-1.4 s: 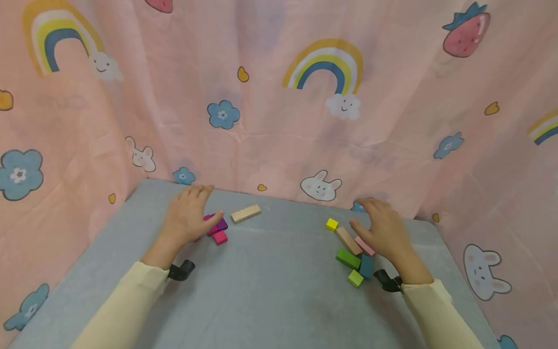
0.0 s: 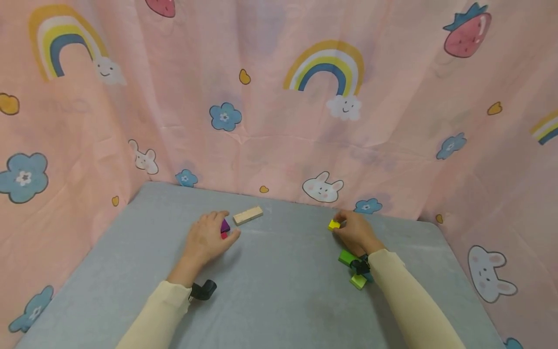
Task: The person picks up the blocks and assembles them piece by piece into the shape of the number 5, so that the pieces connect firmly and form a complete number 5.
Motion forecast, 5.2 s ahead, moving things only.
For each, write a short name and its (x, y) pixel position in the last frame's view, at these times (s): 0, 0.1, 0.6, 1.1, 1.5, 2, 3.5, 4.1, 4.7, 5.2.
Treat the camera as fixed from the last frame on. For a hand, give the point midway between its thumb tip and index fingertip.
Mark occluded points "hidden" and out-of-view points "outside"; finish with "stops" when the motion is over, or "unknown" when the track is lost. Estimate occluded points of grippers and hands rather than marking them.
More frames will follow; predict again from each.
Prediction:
small yellow cube: (334, 225) (334, 225) (322, 223) (310, 221) stops
long plain wooden block: (248, 215) (248, 215) (248, 215) (249, 214) (249, 214) (249, 215) (285, 215) stops
left hand: (243, 221) (243, 222) (245, 217) (253, 213) (258, 214) (257, 216) (291, 216) (291, 215) (289, 214) (271, 215)
right hand: (341, 225) (341, 225) (330, 222) (317, 220) stops

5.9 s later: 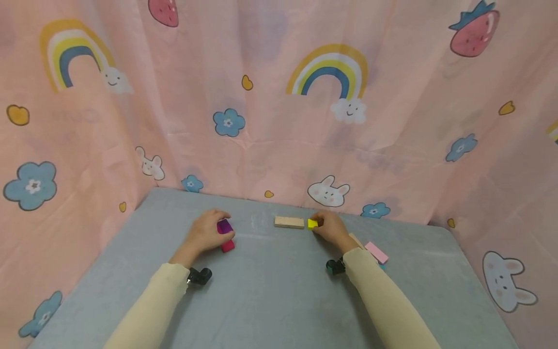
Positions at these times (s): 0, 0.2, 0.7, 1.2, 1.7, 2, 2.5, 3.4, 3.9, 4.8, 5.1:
dark purple block: (225, 227) (225, 227) (225, 226) (228, 226) (248, 226) (257, 227) (265, 227) stops
left hand: (241, 224) (239, 225) (238, 225) (241, 225) (260, 225) (270, 226) (277, 227) (279, 227) (280, 223) (260, 221) (245, 221)

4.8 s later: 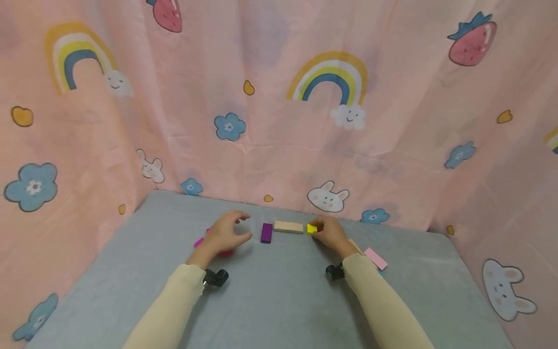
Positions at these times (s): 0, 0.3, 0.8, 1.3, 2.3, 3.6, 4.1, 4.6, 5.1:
magenta rectangular block: (214, 234) (214, 234) (214, 234) (214, 235) (229, 235) (260, 253) stops
left hand: (259, 225) (244, 225) (229, 231) (225, 233) (240, 234) (271, 252) stops
right hand: (319, 229) (319, 228) (319, 228) (319, 228) (319, 228) (320, 227) (331, 228) (347, 236) (353, 242)

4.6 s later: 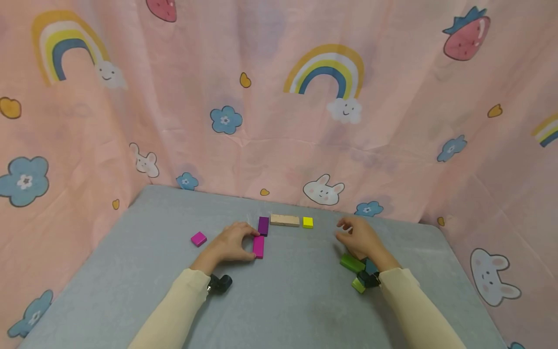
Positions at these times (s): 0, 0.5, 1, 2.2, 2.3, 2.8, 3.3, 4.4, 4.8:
long plain wooden block: hidden (347, 237) (345, 239) (315, 233) (309, 235) (288, 250) (281, 254) stops
right hand: (343, 229) (348, 235) (351, 239) (322, 233) (316, 235) (294, 249) (288, 254) stops

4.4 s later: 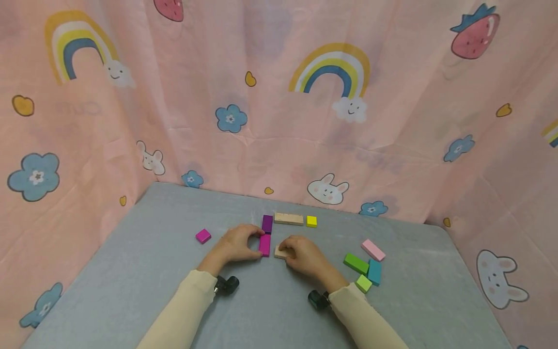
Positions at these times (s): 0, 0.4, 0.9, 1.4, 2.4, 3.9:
right hand: (290, 253) (290, 253) (291, 253) (293, 253) (293, 254) (301, 255)

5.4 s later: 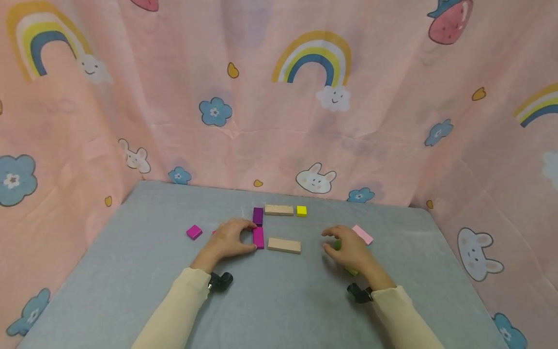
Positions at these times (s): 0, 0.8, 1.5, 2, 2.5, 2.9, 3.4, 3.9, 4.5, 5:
green rectangular block: (338, 245) (343, 247) (339, 243) (327, 243) (316, 248) (312, 251) stops
right hand: (330, 240) (345, 245) (342, 241) (327, 241) (317, 246) (314, 249) (312, 248) (312, 247) (314, 249) (327, 254)

